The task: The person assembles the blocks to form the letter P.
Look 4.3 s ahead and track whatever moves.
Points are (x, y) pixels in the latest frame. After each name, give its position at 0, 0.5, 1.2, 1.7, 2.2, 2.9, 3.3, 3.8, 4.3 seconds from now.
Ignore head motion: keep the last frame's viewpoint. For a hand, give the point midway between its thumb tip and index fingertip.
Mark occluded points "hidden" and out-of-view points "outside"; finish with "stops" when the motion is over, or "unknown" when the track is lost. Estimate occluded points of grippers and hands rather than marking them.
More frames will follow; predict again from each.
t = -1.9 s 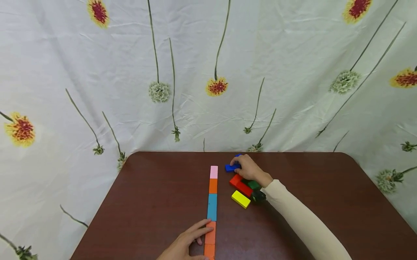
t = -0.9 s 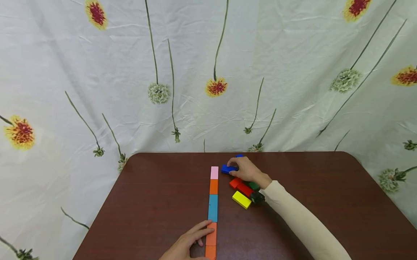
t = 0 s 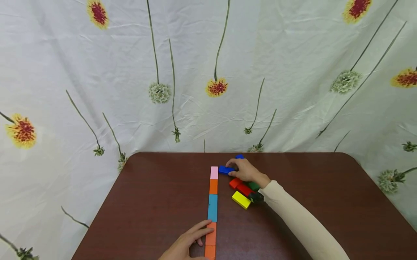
red rectangular block: (235, 183) (235, 183) (236, 183) (237, 184) (241, 180) (243, 176) stops
right hand: (219, 170) (223, 171) (231, 181) (230, 184) (232, 179) (230, 174) (228, 173) stops

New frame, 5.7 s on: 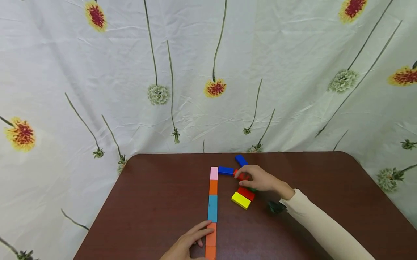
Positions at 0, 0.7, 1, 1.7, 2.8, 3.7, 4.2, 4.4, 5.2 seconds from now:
green cube block: (254, 188) (254, 188) (254, 188) (264, 191) (265, 188) (265, 188) (265, 188) (265, 188) hidden
right hand: (229, 181) (238, 196) (239, 196) (245, 195) (243, 191) unknown

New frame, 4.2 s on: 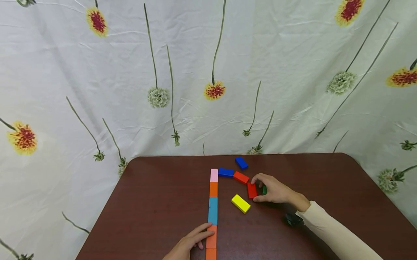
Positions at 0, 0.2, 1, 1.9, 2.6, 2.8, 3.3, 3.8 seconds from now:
right hand: (244, 192) (243, 190) (231, 204) (235, 206) (235, 204) stops

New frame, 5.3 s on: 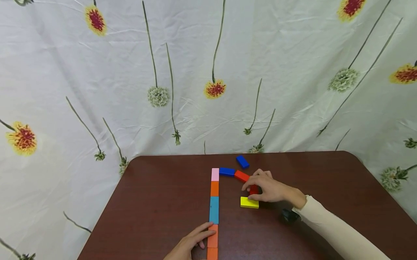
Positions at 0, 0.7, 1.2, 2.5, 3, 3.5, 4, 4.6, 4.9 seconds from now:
blue rectangular block: (243, 162) (243, 162) (242, 162) (247, 162) (237, 178) (231, 194) (231, 199) stops
right hand: (237, 195) (239, 168) (232, 161) (235, 162) (226, 178) (220, 193) (221, 200) (232, 203) (233, 204)

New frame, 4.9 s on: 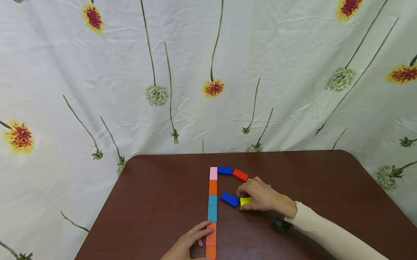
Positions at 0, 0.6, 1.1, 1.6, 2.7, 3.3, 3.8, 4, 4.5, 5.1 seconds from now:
blue rectangular block: (230, 199) (230, 199) (232, 202) (233, 204) stops
right hand: (231, 203) (225, 202) (228, 204) (229, 206) (234, 207) (229, 207) (229, 208) (232, 202) (257, 188) (258, 190)

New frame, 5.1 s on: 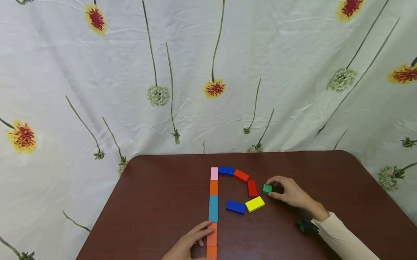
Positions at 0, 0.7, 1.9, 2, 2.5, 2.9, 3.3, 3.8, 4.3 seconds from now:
green cube block: (267, 189) (268, 188) (228, 197) (224, 199) (223, 203) stops
right hand: (259, 190) (256, 189) (217, 197) (214, 199) (213, 202) (214, 203) (214, 203) (221, 202) (225, 206)

